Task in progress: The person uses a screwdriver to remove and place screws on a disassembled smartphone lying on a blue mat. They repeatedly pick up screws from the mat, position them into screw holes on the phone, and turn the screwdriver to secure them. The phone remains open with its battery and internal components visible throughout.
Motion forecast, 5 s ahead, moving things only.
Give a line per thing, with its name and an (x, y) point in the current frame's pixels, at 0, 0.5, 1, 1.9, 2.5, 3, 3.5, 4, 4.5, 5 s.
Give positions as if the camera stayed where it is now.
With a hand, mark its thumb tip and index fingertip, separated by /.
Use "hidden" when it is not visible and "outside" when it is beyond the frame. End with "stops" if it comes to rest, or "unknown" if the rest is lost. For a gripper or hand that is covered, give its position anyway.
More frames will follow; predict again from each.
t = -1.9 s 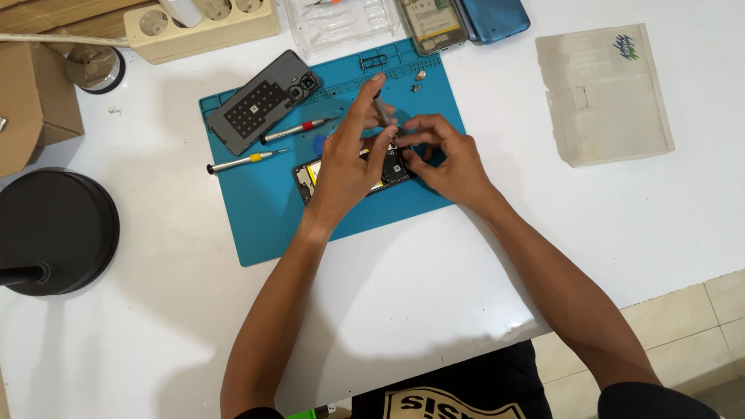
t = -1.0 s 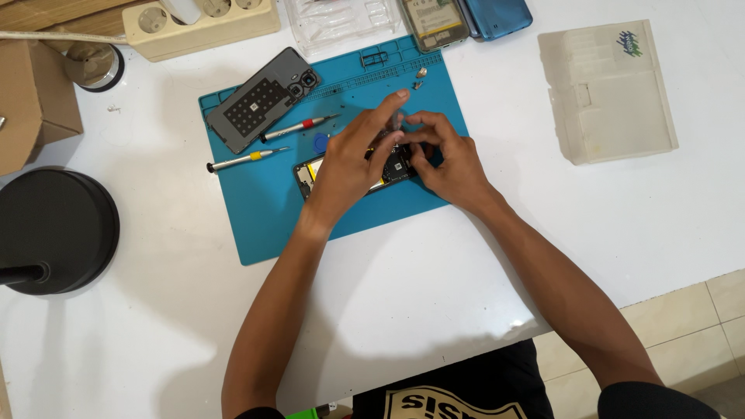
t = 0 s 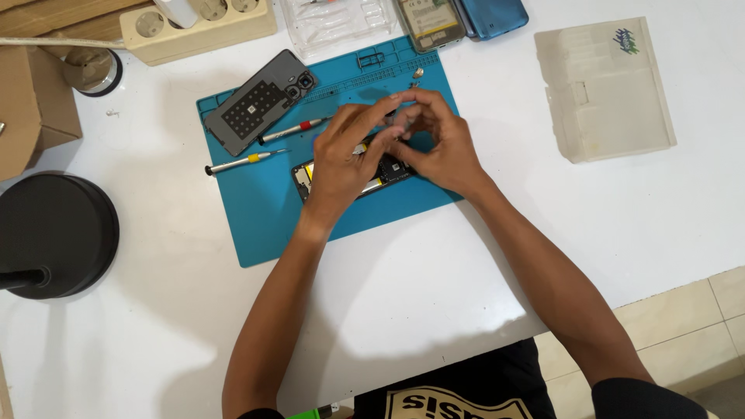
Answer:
silver precision screwdriver with black cap: (392, 121) (389, 119) (390, 119) (377, 113) (333, 96) (333, 97) (354, 104) (371, 112) (376, 113) (370, 109)
left hand: (400, 133)/(397, 96) (397, 126)/(397, 91) (398, 130)/(397, 92) (391, 126)/(376, 81) (350, 105)/(296, 62) (350, 103)/(293, 61) (373, 117)/(326, 68) (390, 126)/(349, 74) (396, 130)/(357, 76) (386, 125)/(355, 75)
right hand: (394, 141)/(397, 94) (392, 141)/(394, 92) (383, 169)/(402, 93) (392, 157)/(404, 90) (385, 81)/(393, 81) (412, 106)/(419, 102) (415, 149)/(421, 130) (413, 155)/(421, 127) (412, 155)/(420, 126) (405, 143)/(409, 116)

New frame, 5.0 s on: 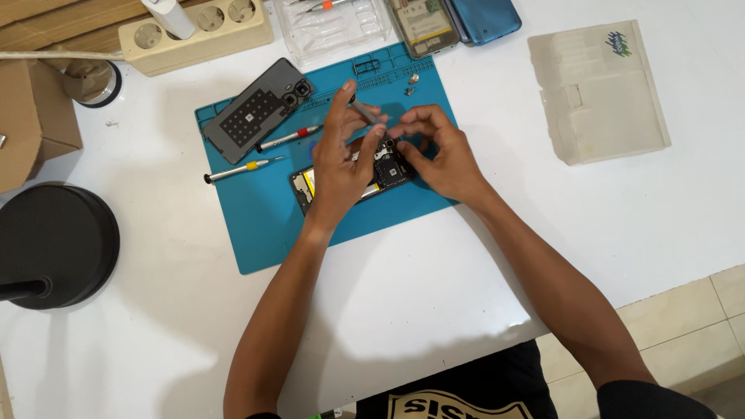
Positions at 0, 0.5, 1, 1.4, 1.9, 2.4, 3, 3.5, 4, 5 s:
silver precision screwdriver with black cap: (367, 114) (365, 113) (372, 114) (379, 112) (380, 113) (381, 116) (381, 112) (379, 111) (383, 113) (387, 113)
left hand: (382, 129)/(351, 81) (378, 129)/(358, 82) (383, 131)/(373, 84) (383, 130)/(380, 81) (387, 132)/(382, 83) (391, 132)/(385, 86) (393, 130)/(386, 81) (382, 128)/(381, 83) (387, 112)/(392, 83) (393, 111)/(398, 85)
right hand: (403, 147)/(406, 120) (407, 148)/(397, 116) (407, 146)/(400, 116) (409, 147)/(400, 115) (409, 150)/(400, 116) (408, 148)/(404, 116) (405, 147)/(406, 113) (387, 133)/(379, 94) (380, 133)/(378, 117) (380, 123)/(384, 111)

